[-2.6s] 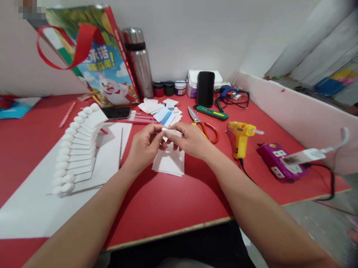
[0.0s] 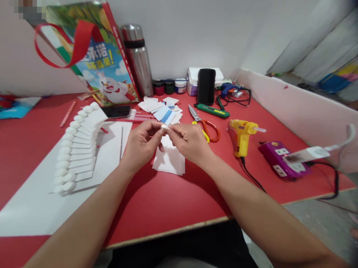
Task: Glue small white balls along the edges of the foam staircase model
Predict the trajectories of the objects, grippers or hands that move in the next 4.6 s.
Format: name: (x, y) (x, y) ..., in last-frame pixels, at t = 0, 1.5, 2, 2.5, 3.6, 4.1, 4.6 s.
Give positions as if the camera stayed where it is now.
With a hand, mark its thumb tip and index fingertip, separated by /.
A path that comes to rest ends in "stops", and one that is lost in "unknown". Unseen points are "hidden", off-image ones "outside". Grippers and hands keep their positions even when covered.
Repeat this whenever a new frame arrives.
small folded white paper piece: (166, 128) (166, 129) (173, 133) (166, 130) stops
right hand: (166, 130)/(173, 143) (170, 134)/(170, 137) (173, 124)/(169, 133) (166, 131)/(165, 138) (171, 132)/(174, 143) (169, 134)/(170, 141) (173, 137)/(170, 145)

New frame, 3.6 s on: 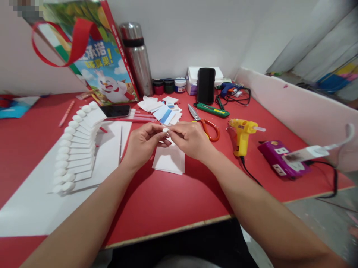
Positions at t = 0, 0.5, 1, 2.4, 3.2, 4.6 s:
right hand: (170, 132)/(173, 143) (168, 133)/(169, 140) (173, 137)/(170, 144) (168, 132)/(170, 136) (168, 134)/(168, 141) (170, 135)/(170, 140)

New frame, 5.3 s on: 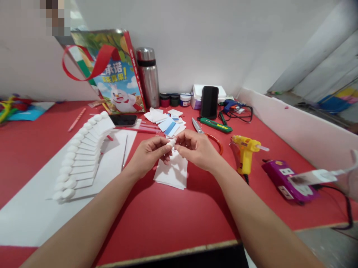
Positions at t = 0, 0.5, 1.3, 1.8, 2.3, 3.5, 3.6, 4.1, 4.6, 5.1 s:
yellow hot glue gun: (246, 149) (246, 149) (246, 149) (246, 149) (246, 149) (208, 149) (208, 149) (206, 151) (208, 150) (205, 152)
left hand: (174, 145)/(172, 148) (175, 150)/(172, 152) (172, 147)/(175, 141) (173, 143)/(172, 144) (174, 146)/(175, 148) (175, 144)/(173, 145) (175, 144)/(173, 145) (175, 144)/(173, 146) (176, 146)/(175, 147) (174, 143)/(173, 145)
right hand: (177, 147)/(176, 146) (174, 149)/(176, 149) (173, 145)/(174, 145) (181, 134)/(182, 140) (243, 163)/(259, 174) (200, 157)/(201, 168) (199, 158)/(201, 170) (196, 159)/(206, 177) (198, 158)/(207, 176) (197, 161)/(206, 178)

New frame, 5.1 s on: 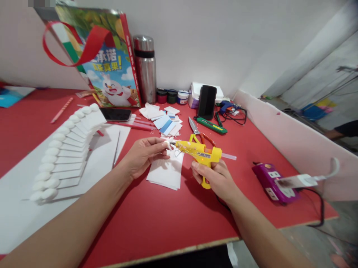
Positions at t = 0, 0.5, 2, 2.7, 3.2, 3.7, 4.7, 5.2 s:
small folded white paper piece: (169, 143) (170, 142) (172, 146) (172, 149) (175, 148) (175, 150) stops
yellow hot glue gun: (202, 154) (206, 153) (237, 151) (242, 154) stops
left hand: (170, 143)/(168, 145) (169, 143)/(169, 146) (171, 147)/(171, 147) (172, 148)/(172, 149) (173, 148)/(172, 148) (175, 153)/(173, 150) stops
right hand: (193, 162)/(200, 180) (195, 160)/(202, 176) (225, 153)/(228, 165) (243, 170)/(253, 166) (180, 142)/(177, 141) (179, 147)/(178, 145) (179, 148)/(180, 149) (177, 149)/(177, 151)

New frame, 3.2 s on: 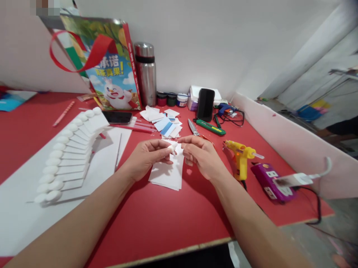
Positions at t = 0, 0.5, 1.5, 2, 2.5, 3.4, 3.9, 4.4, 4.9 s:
small folded white paper piece: (176, 149) (176, 151) (176, 153) (174, 153) (175, 153) (174, 152) (172, 148) stops
right hand: (181, 143)/(178, 142) (180, 148)/(179, 146) (180, 149)/(181, 150) (178, 150)/(178, 152) (178, 151)/(178, 152) (178, 154)/(173, 151) stops

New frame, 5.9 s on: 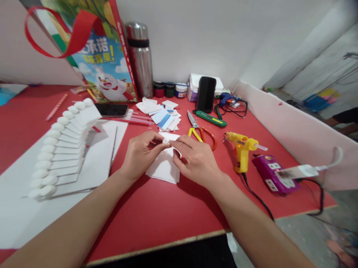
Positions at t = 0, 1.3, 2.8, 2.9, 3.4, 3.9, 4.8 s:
small folded white paper piece: (166, 141) (172, 142) (173, 145) (173, 145) (172, 149) stops
left hand: (170, 143)/(165, 144) (173, 145)/(175, 135) (174, 149)/(175, 136) (174, 149)/(175, 136) (171, 152)/(176, 139) (174, 153)/(179, 137) (174, 151)/(176, 137)
right hand: (175, 151)/(168, 144) (176, 139)/(178, 140) (172, 147)/(176, 143) (172, 147)/(176, 143) (187, 136)/(192, 140) (186, 139)/(190, 142) (178, 147)/(176, 150)

